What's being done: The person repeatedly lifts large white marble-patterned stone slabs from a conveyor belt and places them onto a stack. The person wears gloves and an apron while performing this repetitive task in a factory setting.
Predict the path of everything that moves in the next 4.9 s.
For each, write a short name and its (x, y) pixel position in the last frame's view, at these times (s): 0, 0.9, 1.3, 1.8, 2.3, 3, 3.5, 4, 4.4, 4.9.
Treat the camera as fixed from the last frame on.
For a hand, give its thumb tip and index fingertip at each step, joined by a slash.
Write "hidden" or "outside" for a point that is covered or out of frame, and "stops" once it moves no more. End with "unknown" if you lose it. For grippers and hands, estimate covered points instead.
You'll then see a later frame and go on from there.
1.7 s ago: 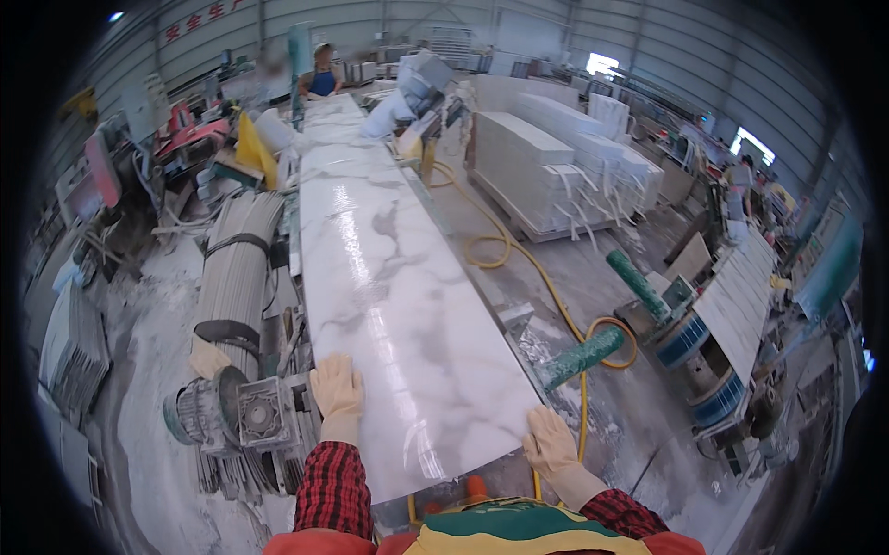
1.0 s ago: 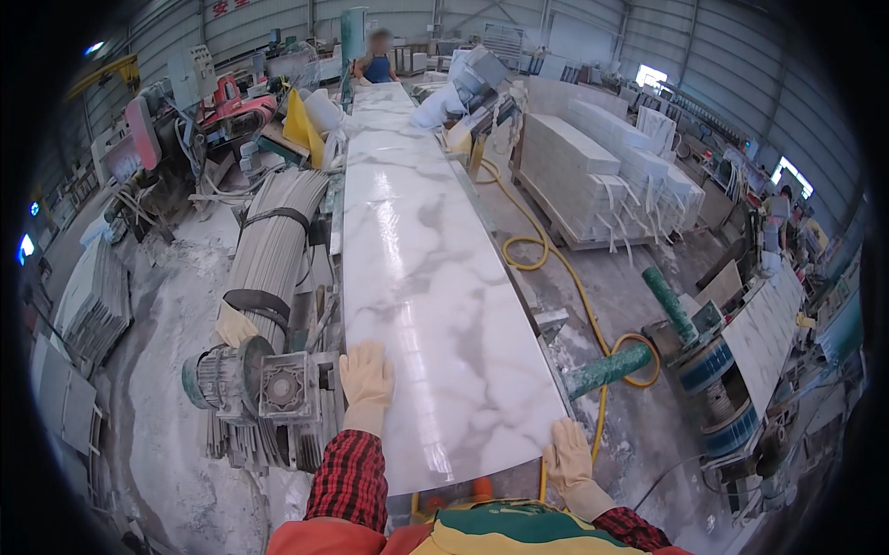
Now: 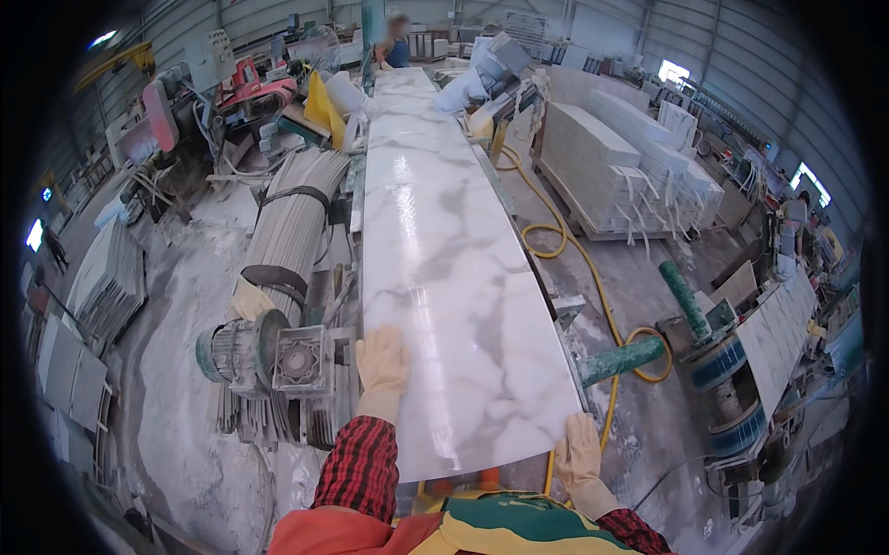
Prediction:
white marble-patterned slab: (465, 364) (466, 373) (470, 386) (469, 386) (458, 373) (493, 375) (646, 359) (697, 418) (703, 421) (719, 408)
left hand: (407, 351)/(398, 332) (409, 359)/(400, 341) (413, 385)/(404, 358) (414, 488)/(419, 461) (420, 328)/(423, 292) (424, 292)/(392, 293) (540, 320)/(526, 330) (656, 360)/(639, 369) (683, 360)/(665, 362) (702, 351)/(686, 356)
right hand: (563, 442)/(572, 420) (571, 457)/(592, 436) (544, 457)/(536, 464) (534, 460)/(529, 470) (511, 467)/(509, 479) (520, 461)/(508, 459) (693, 426)/(689, 419) (737, 449)/(733, 449) (731, 452)/(725, 458) (711, 485)/(718, 477)

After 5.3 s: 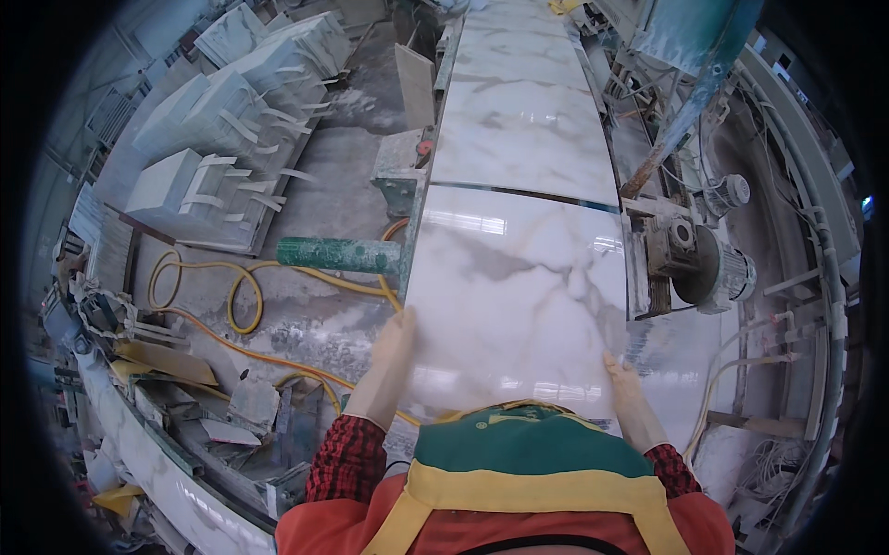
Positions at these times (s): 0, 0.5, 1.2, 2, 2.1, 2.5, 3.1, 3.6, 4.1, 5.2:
white marble-patterned slab: (517, 294) (520, 282) (530, 277) (523, 254) (521, 250) (523, 269) (512, 265) (532, 259) (524, 279) (520, 282)
left hand: (411, 309)/(406, 315) (412, 299)/(408, 307) (416, 290)/(406, 301) (401, 350)/(409, 358) (401, 353)/(408, 361) (414, 343)/(414, 347) (422, 344)/(446, 344) (410, 337)/(439, 337) (414, 330)/(439, 323) (424, 317)/(443, 313)
right hand: (605, 353)/(605, 357) (606, 344)/(605, 348) (613, 330)/(621, 326) (541, 215)/(558, 186) (541, 211)/(558, 183) (548, 204)/(562, 176) (539, 202)/(550, 176) (405, 334)/(393, 307) (455, 345)/(443, 315) (536, 347)/(529, 302)

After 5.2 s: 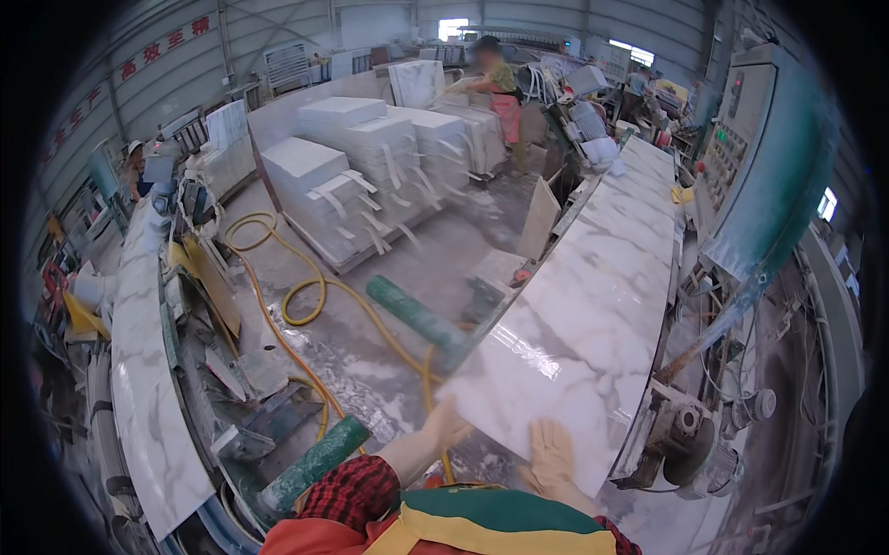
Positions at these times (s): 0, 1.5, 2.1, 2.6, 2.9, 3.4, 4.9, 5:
white marble-patterned slab: (542, 395) (545, 384) (544, 373) (528, 379) stops
white marble-patterned slab: (160, 465) (160, 465) (160, 465) (152, 430) (154, 459) (126, 509) (150, 503) (150, 501)
left hand: (454, 393)/(468, 401) (232, 513)/(213, 518) (198, 502)/(185, 500) (199, 494)/(190, 494) (206, 504)/(195, 505) (211, 494)/(197, 493) (181, 520)/(167, 506) (181, 520)/(167, 506)
right hand: (525, 464)/(538, 425) (543, 441)/(541, 406) (543, 440)/(543, 407) (500, 488)/(506, 458) (514, 522)/(519, 507) (473, 537)/(474, 532) (236, 511)/(222, 486) (233, 504)/(221, 479)

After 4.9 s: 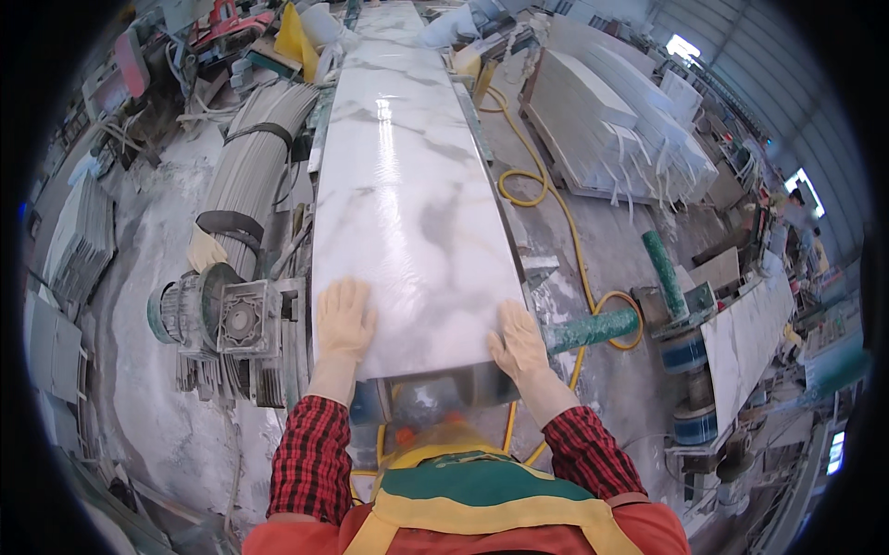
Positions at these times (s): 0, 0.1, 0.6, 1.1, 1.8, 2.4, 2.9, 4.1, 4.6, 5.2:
white marble-patterned slab: (414, 277) (408, 274) (409, 264) (412, 277) (410, 287) (408, 307) (407, 317) (414, 314) (416, 317) (424, 332)
left hand: (370, 313)/(362, 287) (371, 314)/(363, 288) (371, 327)/(362, 299) (372, 329)/(363, 302) (378, 321)/(370, 301) (373, 335)/(363, 315) (365, 391)/(358, 365) (356, 395)/(351, 372) (352, 380)/(351, 355) (348, 327)/(348, 303)
right hand: (491, 335)/(505, 304) (487, 327)/(500, 295) (467, 240)/(477, 214) (465, 213)/(472, 189) (501, 323)/(520, 298) (510, 362)/(526, 343) (516, 370)/(531, 344) (515, 389)/(532, 362) (519, 396)/(534, 369) (486, 423)/(478, 426)

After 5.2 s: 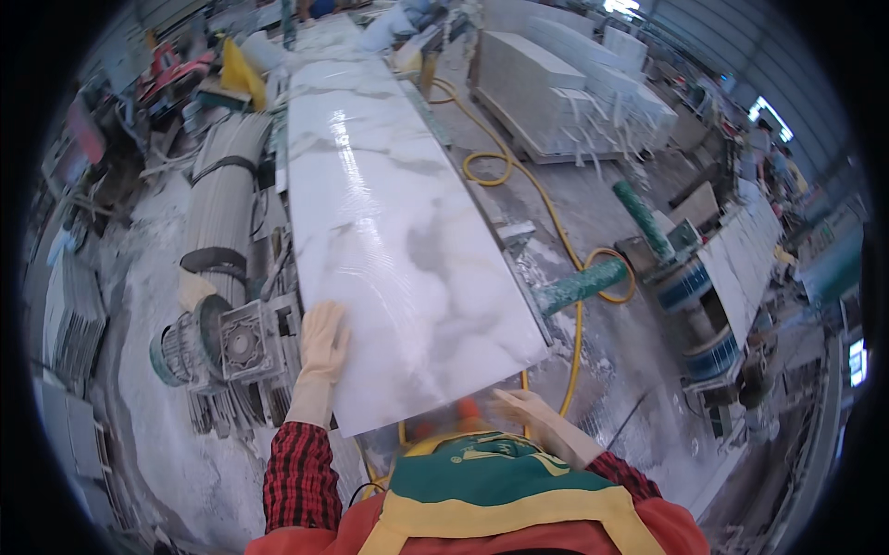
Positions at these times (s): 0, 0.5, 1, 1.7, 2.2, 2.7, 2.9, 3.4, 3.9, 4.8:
white marble-patterned slab: (417, 312) (423, 315) (423, 327) (421, 319) (432, 326) (441, 323) (474, 313) (659, 279) (674, 338) (694, 323)
left hand: (345, 331)/(340, 307) (341, 341)/(338, 316) (347, 340)/(341, 312) (368, 246)/(360, 220) (369, 248)/(353, 225) (362, 237)/(335, 228) (380, 232)/(349, 240) (540, 245)/(534, 254) (636, 279)/(619, 290) (668, 269)/(648, 269)
right hand: (500, 394)/(493, 399) (464, 386)/(456, 392) (474, 409)/(469, 417) (465, 417)/(468, 414) (478, 402)/(463, 411) (474, 404)/(462, 398) (509, 402)/(494, 391) (706, 340)/(706, 327) (710, 367)/(706, 371) (711, 382)/(699, 386)

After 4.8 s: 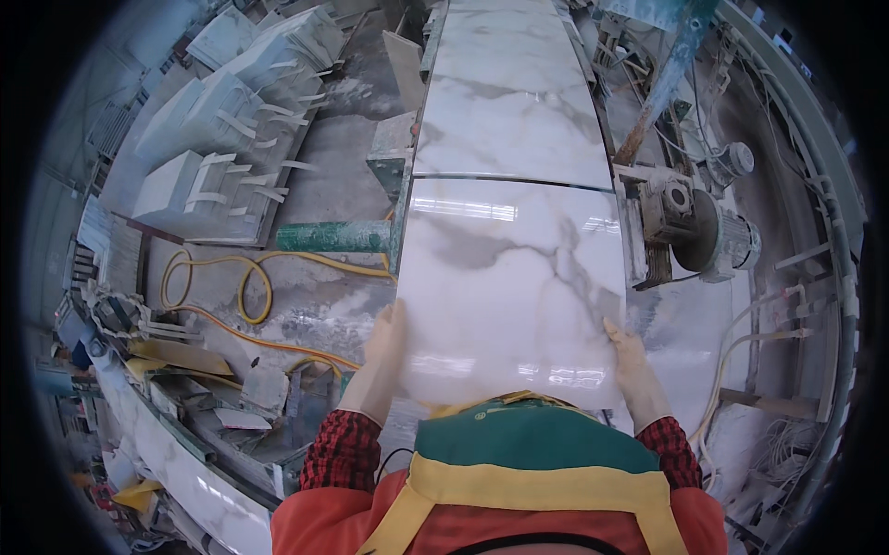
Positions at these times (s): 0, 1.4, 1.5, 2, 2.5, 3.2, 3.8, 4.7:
white marble-patterned slab: (511, 289) (509, 275) (512, 273) (513, 268) (512, 246) (521, 253) (528, 265) (517, 235)
left hand: (399, 301)/(392, 307) (400, 280)/(392, 287) (401, 280)/(393, 285) (403, 280)/(397, 288) (435, 270)/(417, 238) (478, 217)/(466, 183) (470, 196)/(463, 167) (467, 314)/(490, 288)
right hand: (610, 321)/(600, 326) (603, 303)/(597, 302) (602, 302)/(600, 301) (601, 304)/(602, 304) (621, 343)/(613, 308) (592, 360)/(591, 349) (575, 348)/(558, 339) (567, 317)/(550, 314)

